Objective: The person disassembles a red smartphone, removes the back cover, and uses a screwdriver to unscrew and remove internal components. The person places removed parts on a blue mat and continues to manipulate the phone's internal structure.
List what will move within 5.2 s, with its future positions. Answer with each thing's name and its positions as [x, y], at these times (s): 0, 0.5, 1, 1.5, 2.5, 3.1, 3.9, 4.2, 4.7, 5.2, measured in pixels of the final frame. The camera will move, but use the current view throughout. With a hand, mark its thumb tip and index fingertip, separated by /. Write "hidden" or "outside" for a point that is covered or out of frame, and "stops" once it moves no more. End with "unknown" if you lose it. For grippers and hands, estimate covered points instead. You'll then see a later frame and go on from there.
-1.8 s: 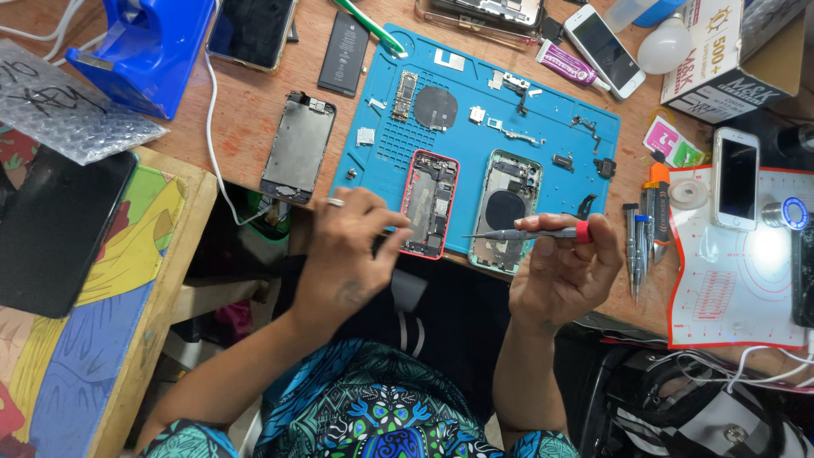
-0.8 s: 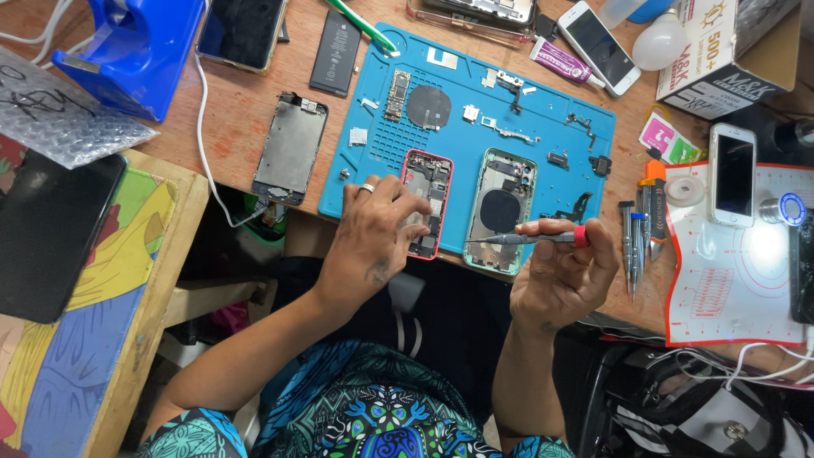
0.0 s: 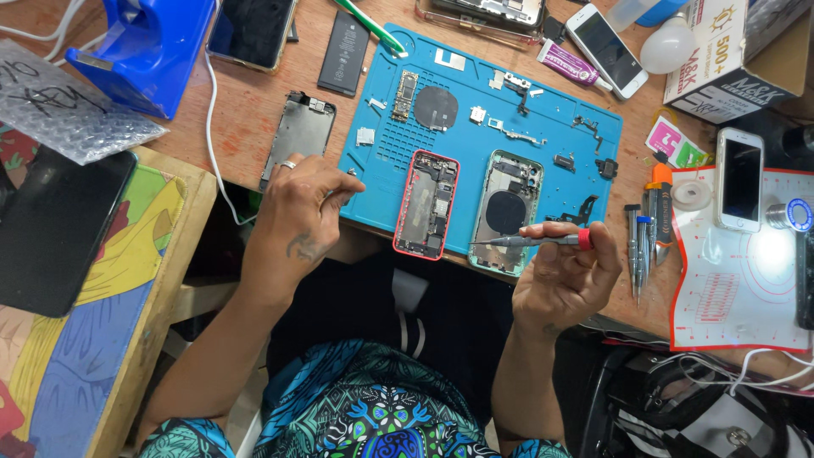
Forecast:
left hand: [347, 191]/[357, 186] [351, 190]/[351, 187] [346, 185]/[354, 177] [437, 263]/[432, 220] [450, 267]/[430, 218] [450, 263]/[427, 217] [454, 251]/[437, 226] [451, 281]/[452, 218] [444, 268]/[440, 245] [441, 267]/[444, 257]

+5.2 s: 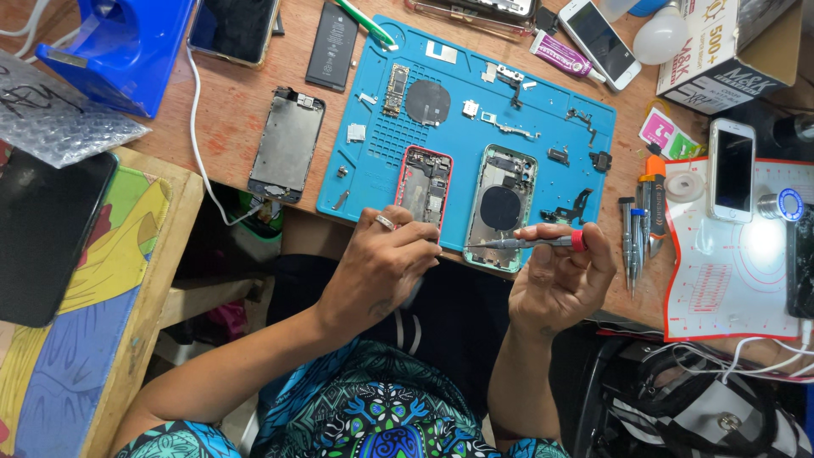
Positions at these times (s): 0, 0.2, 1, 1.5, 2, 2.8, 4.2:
red-capped precision screwdriver: [527, 243] [526, 242] [524, 240] [524, 237] [638, 245] [589, 258] [586, 254]
left hand: [434, 263]/[437, 253] [435, 264]/[442, 245] [434, 259]/[444, 232] [431, 261]/[433, 249] [432, 259]/[428, 249] [433, 254]/[429, 239] [435, 254]/[435, 247]
right hand: [544, 249]/[591, 227] [542, 250]/[589, 228] [540, 245]/[590, 222] [537, 241]/[589, 219] [645, 243]/[718, 236] [575, 249]/[587, 235] [575, 249]/[582, 233]

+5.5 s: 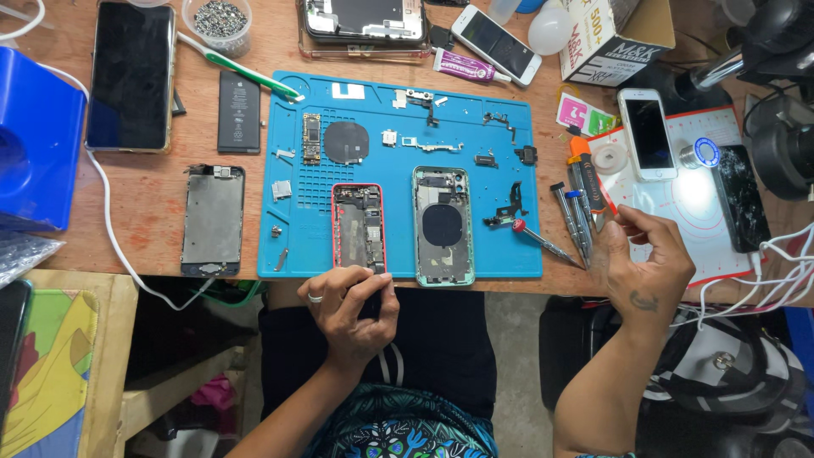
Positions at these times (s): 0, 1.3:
right hand: [611, 226]/[622, 212] [544, 226]/[554, 223]

